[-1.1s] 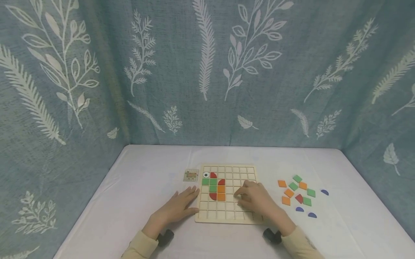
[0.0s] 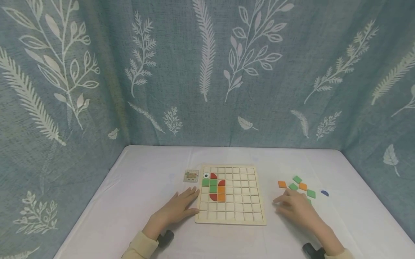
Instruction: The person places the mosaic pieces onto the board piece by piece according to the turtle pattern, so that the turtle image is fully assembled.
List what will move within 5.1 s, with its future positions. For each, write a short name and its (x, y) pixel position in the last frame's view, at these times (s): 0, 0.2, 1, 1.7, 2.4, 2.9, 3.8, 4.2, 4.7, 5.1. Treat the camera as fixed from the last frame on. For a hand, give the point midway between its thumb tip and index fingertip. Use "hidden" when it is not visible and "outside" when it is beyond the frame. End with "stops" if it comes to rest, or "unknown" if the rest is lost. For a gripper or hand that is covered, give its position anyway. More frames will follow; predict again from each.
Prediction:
blue semicircle tile: hidden hidden (299, 210) (286, 209) (265, 202) (247, 199) (221, 208) stops
right hand: (264, 204) (270, 204) (288, 208) (277, 206) (257, 200) (238, 198) (213, 206) (212, 206) (215, 206) (219, 203)

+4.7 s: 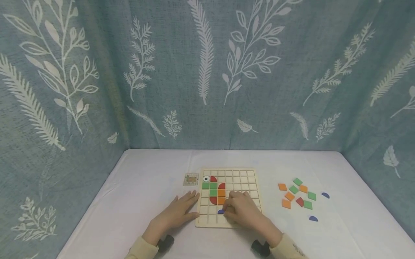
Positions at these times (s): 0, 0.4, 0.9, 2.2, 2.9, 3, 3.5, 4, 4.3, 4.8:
green square tile: (294, 189) (294, 189) (294, 189) (294, 189) (294, 189) (293, 190) (293, 188) (281, 186) (270, 186) (253, 186)
right hand: (215, 209) (219, 206) (232, 199) (273, 186) (284, 188) (284, 187) (284, 186) (273, 185) (262, 184) (245, 184)

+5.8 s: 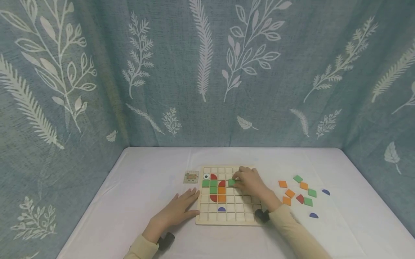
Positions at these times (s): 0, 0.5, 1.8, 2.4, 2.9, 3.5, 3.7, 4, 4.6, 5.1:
orange square tile: (283, 184) (283, 184) hidden hidden (282, 184) (276, 183) (270, 183) (259, 184) (241, 185) (233, 188)
right hand: (224, 181) (221, 182) (245, 179) (265, 178) (273, 182) (267, 182) (261, 181) (250, 182) (233, 183) (224, 186)

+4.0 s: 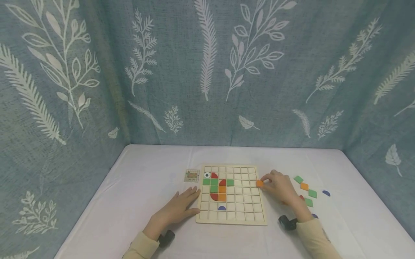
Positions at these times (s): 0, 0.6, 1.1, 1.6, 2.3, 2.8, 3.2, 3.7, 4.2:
orange square tile: (260, 184) (242, 185) (234, 187) (231, 189) stops
right hand: (251, 182) (234, 182) (225, 185) (223, 188) (229, 187) (241, 185) (256, 181) (276, 176) (287, 177)

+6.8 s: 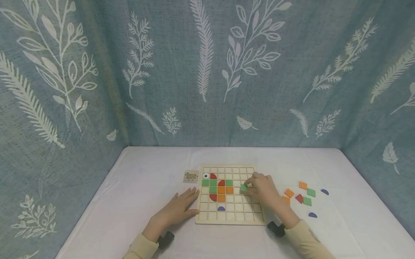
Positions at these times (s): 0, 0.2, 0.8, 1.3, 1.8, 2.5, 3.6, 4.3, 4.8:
green square tile: (244, 189) (240, 191) (230, 197) stops
orange square tile: (287, 200) (287, 200) (287, 200) (287, 200) (287, 200) (287, 200) (285, 201) (283, 198) (272, 194)
right hand: (235, 187) (232, 189) (222, 195) (221, 197) (225, 195) (241, 194) (273, 196) (272, 196) (262, 191)

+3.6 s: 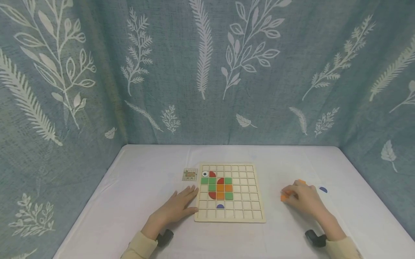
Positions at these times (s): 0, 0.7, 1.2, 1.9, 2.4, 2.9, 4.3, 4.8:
orange square tile: (284, 198) (281, 196) (271, 192) (251, 186) (241, 181) (236, 181) stops
right hand: (271, 193) (270, 193) (261, 189) (242, 184) (232, 179) (227, 180) (246, 180) (262, 181)

